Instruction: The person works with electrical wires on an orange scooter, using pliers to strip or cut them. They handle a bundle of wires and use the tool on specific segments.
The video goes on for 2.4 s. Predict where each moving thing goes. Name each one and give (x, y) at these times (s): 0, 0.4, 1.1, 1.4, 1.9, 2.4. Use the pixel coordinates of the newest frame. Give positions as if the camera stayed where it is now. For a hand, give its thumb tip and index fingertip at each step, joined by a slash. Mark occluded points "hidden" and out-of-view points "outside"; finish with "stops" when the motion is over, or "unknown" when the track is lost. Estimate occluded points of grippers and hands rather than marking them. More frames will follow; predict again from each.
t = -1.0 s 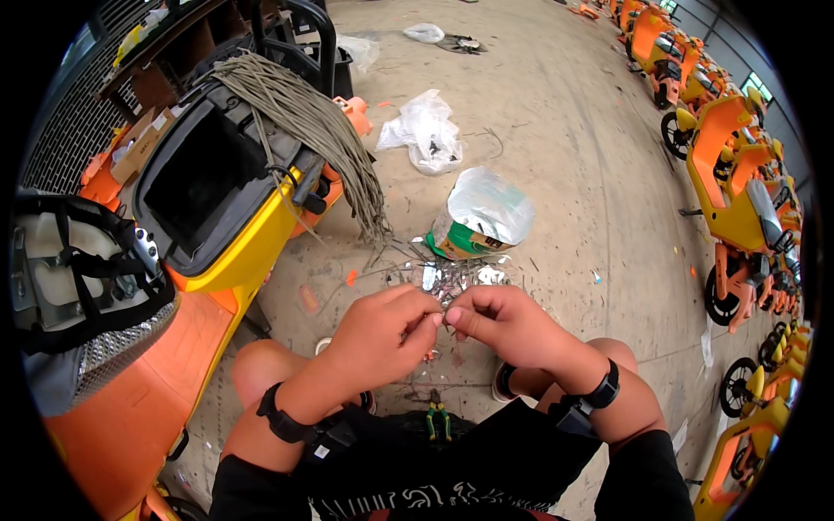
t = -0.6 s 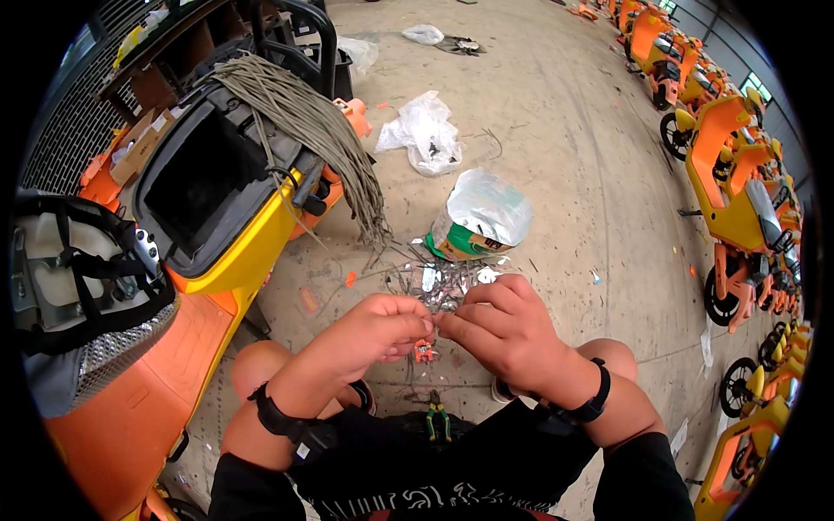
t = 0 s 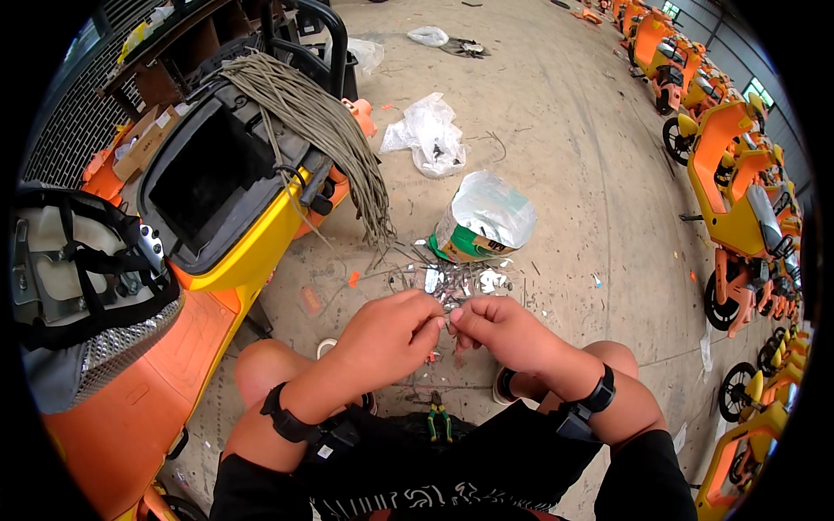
green and yellow pliers: (439, 418) (439, 418) (439, 418) (439, 418) (433, 401) (435, 339)
short thin wire: (447, 318) (438, 332) (433, 296) (435, 287) (437, 279) (403, 237)
left hand: (438, 324)/(438, 319) (430, 327)/(434, 339) (429, 301)/(433, 311) (428, 290)/(430, 294) (429, 284)/(437, 290) (396, 252)/(414, 255)
right hand: (451, 316)/(454, 336) (454, 345)/(453, 335) (475, 284)/(483, 294) (437, 389)/(452, 393) (433, 421)/(444, 419) (445, 341)/(439, 337)

